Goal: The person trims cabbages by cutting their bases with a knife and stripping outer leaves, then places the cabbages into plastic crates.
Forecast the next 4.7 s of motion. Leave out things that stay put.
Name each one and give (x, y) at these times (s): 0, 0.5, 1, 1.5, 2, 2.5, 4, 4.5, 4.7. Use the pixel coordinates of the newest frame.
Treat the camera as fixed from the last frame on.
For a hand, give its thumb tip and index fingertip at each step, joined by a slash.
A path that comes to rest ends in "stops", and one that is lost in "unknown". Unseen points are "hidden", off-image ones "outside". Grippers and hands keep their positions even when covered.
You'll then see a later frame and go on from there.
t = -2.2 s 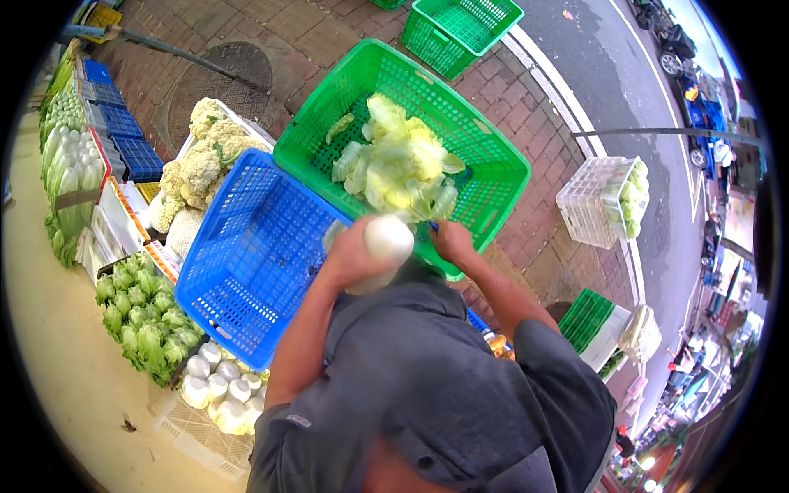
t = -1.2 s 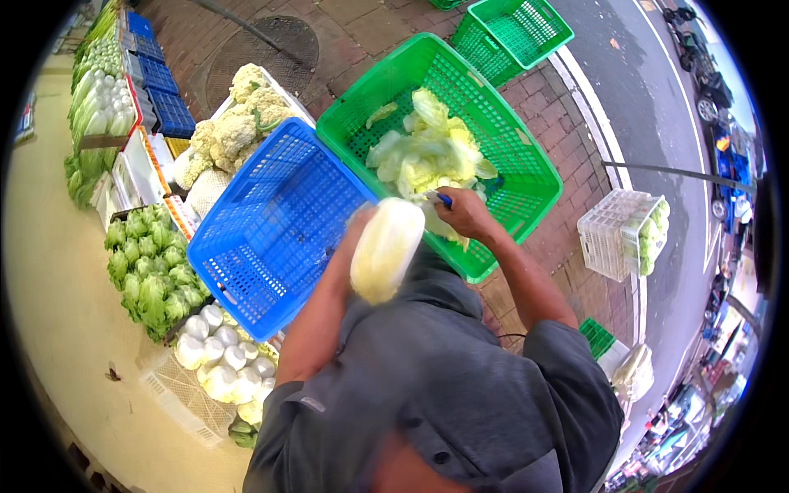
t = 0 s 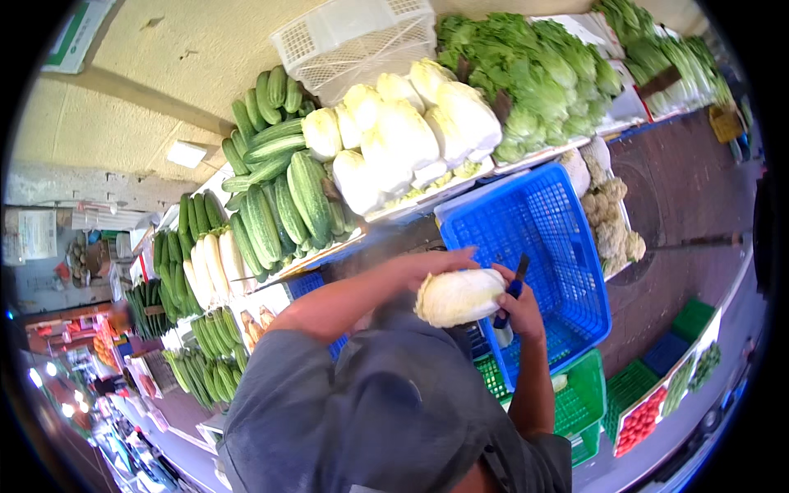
pale napa cabbage: (461, 297) (364, 192) (360, 186) (362, 167) stops
pale napa cabbage: (502, 328) (502, 328) (502, 328) (502, 328) (488, 332) (512, 321) (525, 403) (521, 409) (519, 412)
blue-handled knife: (514, 288) (408, 222) (504, 269) (543, 383) (467, 437) (485, 421) (512, 417) stops
left hand: (470, 254)/(483, 276) (346, 162)/(352, 155) (344, 143)/(331, 156) (490, 278)/(492, 262) (481, 339)/(496, 325) (507, 329)/(519, 316) (518, 410)/(531, 401) (514, 416)/(530, 405) (511, 417)/(530, 405)
right hand: (496, 299)/(492, 273) (402, 212)/(392, 221) (497, 257)/(490, 256) (544, 370)/(540, 364) (469, 425)/(469, 421) (486, 408)/(489, 402) (506, 420)/(508, 416) (504, 417)/(504, 414) (500, 417)/(500, 416)

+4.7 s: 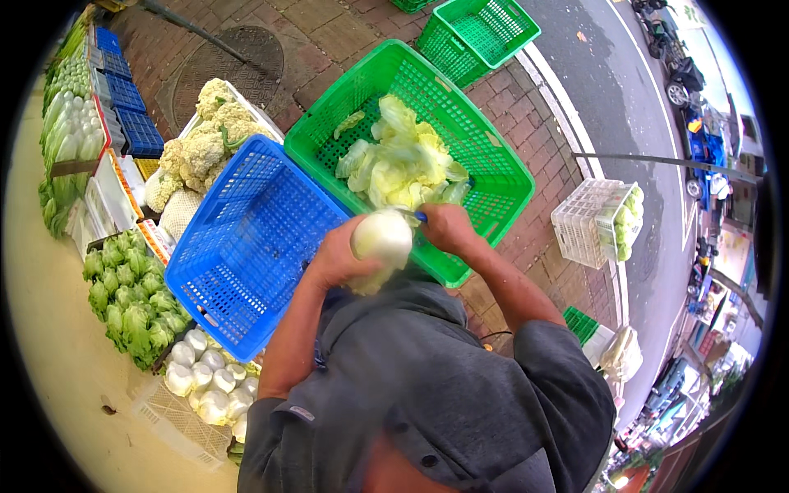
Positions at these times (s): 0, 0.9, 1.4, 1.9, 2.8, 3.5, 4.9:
pale napa cabbage: (380, 248) (381, 242) (350, 224) (336, 229) (357, 221) (321, 244) (220, 379)
blue-handled knife: (418, 216) (435, 213) (434, 202) (387, 223) (397, 210) (370, 223) (225, 354)
left hand: (384, 266)/(377, 218) (384, 261)/(373, 214) (304, 208)/(349, 191) (295, 198)/(345, 186) (332, 204)/(343, 193) (317, 238)/(297, 221) (205, 393)/(201, 393)
right hand: (421, 227)/(421, 222) (439, 224)/(438, 219) (417, 216)/(413, 212) (370, 238)/(370, 227) (381, 225)/(381, 201) (359, 241)/(363, 235) (211, 356)/(222, 353)

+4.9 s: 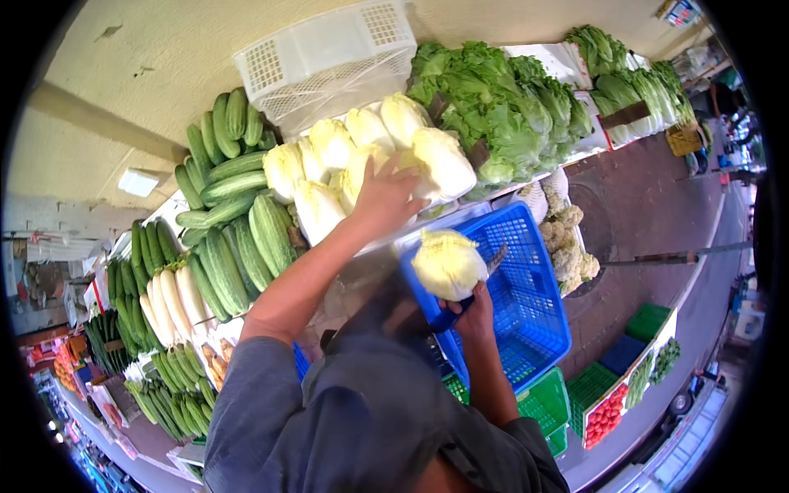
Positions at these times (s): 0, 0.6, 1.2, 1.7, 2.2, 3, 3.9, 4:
pale napa cabbage: (449, 264) (407, 172) (411, 167) (424, 175) stops
blue-handled knife: (472, 290) (440, 213) (451, 279) (474, 356) (473, 419) (408, 455) outside outside
large green crate of cabbage leaves: (533, 404) (533, 404) (533, 404) (533, 404) (533, 404) (518, 446) outside outside
left hand: (423, 205)/(415, 183) (391, 226)/(388, 195) (415, 208)/(414, 167) (398, 195)/(402, 159) (446, 303)/(448, 287) (481, 377)/(484, 363) (483, 380)/(474, 361) (483, 381)/(475, 361)
right hand: (483, 280)/(460, 266) (416, 211)/(435, 205) (439, 277)/(445, 273) (464, 352)/(468, 351) (471, 411)/(470, 410) (417, 453)/(414, 451) outside/(416, 491) outside/(409, 492)

